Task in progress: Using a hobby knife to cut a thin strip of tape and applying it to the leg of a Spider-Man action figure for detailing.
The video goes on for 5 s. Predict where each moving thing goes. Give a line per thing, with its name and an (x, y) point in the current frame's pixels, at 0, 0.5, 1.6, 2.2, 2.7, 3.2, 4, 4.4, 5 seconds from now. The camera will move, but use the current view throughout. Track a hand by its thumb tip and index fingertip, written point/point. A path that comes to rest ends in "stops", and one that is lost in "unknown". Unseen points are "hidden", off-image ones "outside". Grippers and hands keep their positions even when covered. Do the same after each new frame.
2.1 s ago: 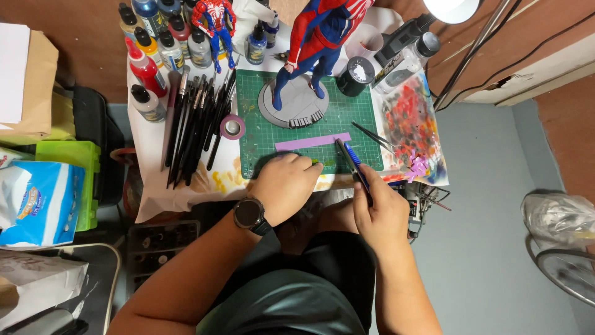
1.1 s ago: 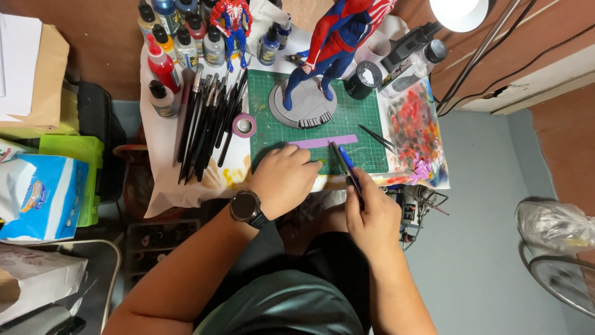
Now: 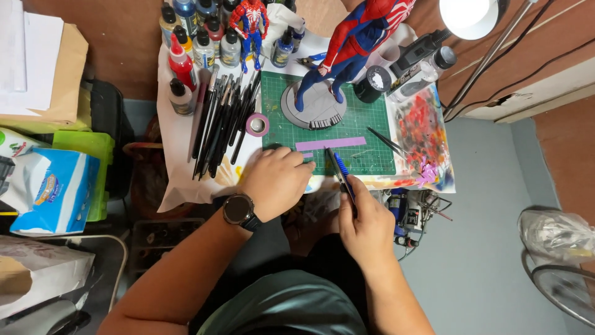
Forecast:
blue utility knife: (339, 171) (329, 160) (425, 131) (397, 140) (412, 134) (407, 120) (421, 124) stops
black tweezers: (387, 141) (387, 141) (387, 141) (387, 141) (387, 141) (387, 141) (393, 125) stops
left hand: (310, 171)/(307, 172) (301, 166)/(290, 179) (302, 178)/(297, 176) (410, 118)/(410, 109) (401, 147)/(399, 122) (316, 158)/(313, 150) (366, 172)/(363, 147) stops
right hand: (344, 197)/(346, 178) (332, 186)/(335, 166) (443, 143)/(438, 131) (413, 144)/(399, 138) (425, 145)/(416, 132) (417, 130)/(424, 120) (390, 126)/(395, 123) (385, 124)/(391, 120) (384, 122)/(389, 119)

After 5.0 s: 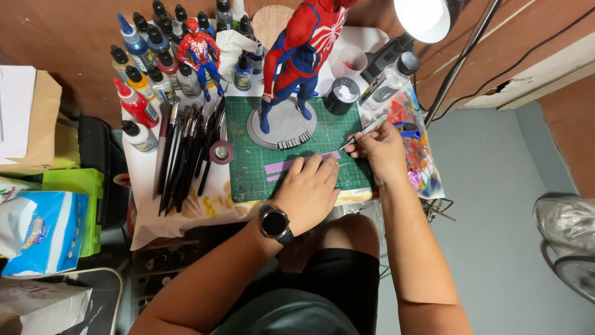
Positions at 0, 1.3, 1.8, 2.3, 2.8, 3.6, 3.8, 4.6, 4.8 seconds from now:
black tweezers: (364, 133) (366, 132) (378, 134) (382, 134) (364, 135) stops
left hand: (339, 189)/(336, 164) (321, 155)/(324, 158) (329, 143)/(329, 156) (337, 151)/(339, 149) (326, 158)/(318, 163) (318, 159)/(318, 165) (321, 157)/(317, 165) (322, 159)/(320, 164) (324, 159)/(322, 164)
right hand: (358, 134)/(364, 130) (360, 135)/(366, 130) (378, 134)/(384, 130) (387, 136)/(391, 132) (360, 139)/(367, 133) stops

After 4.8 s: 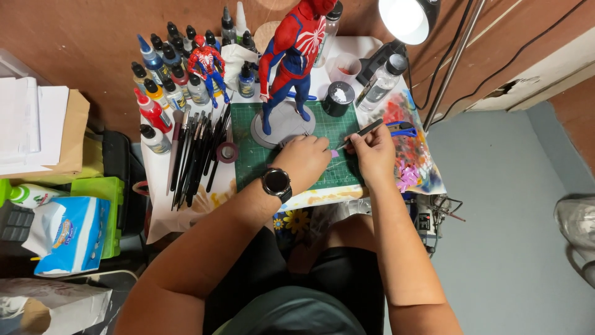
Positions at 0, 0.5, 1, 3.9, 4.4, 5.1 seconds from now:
left hand: (324, 157)/(322, 161) (324, 157)/(322, 162) (316, 180)/(312, 170) (328, 283)/(329, 271) (310, 171)/(310, 169) (290, 101)/(275, 82)
right hand: (355, 135)/(361, 132) (355, 135)/(360, 132) (353, 151)/(353, 141) (342, 150)/(346, 153) (351, 147)/(354, 153) (350, 150)/(355, 153)

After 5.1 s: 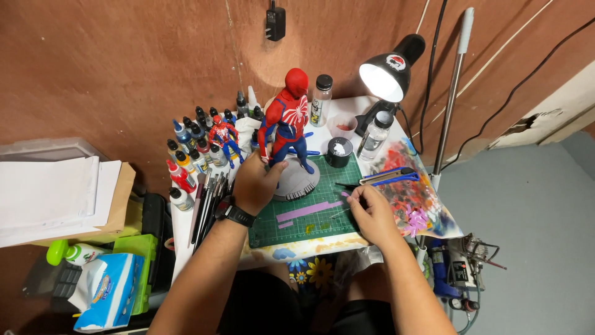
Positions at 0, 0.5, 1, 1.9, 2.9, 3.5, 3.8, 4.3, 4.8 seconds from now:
large Spider-Man figure: (288, 133) (291, 143) (268, 96) (285, 114) (281, 120) (300, 125) (318, 140) (341, 157) (343, 159)
small purple tape piece: (345, 195) (344, 193) (350, 191) hidden hidden (360, 238) (360, 251) (359, 276) (352, 274)
left hand: (289, 160)/(276, 145) (286, 160)/(275, 151) (286, 151)/(289, 139) (296, 162)/(308, 154) (309, 171)/(315, 172) (320, 182)/(329, 176) (326, 204)/(333, 177) (344, 224)/(354, 207) (348, 226)/(360, 213)
right hand: (349, 198)/(354, 201) (348, 198)/(353, 201) (353, 196)/(357, 200) (353, 200)/(357, 195) (353, 194)/(353, 193) (363, 232)/(363, 228) (358, 251)/(360, 238) (358, 276)/(362, 254) (354, 274)/(362, 251)

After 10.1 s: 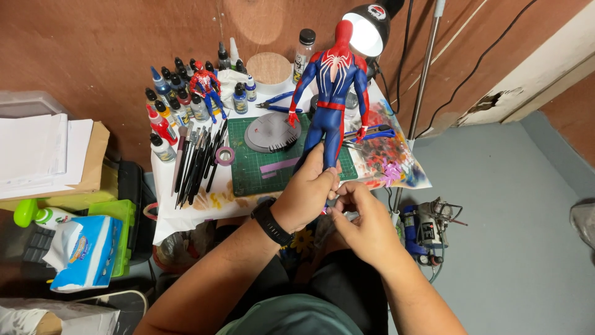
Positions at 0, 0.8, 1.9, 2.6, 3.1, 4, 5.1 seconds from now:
large Spider-Man figure: (330, 106) (316, 100) (322, 103) (318, 106) (258, 113) (250, 97) (261, 107)
small purple tape piece: (325, 210) (326, 208) hidden (318, 210) (277, 196) (275, 182) hidden
left hand: (332, 168)/(339, 149) (323, 166)/(325, 139) (331, 167)/(344, 160) (325, 169)/(336, 162) (269, 172)/(271, 142) (268, 153)/(267, 123) (275, 161)/(272, 129)
right hand: (330, 214)/(338, 197) (342, 207)/(343, 204) (324, 208)/(335, 192) (323, 210)/(330, 189) (331, 162)/(330, 155) (323, 157)/(324, 156) (328, 155)/(331, 157)

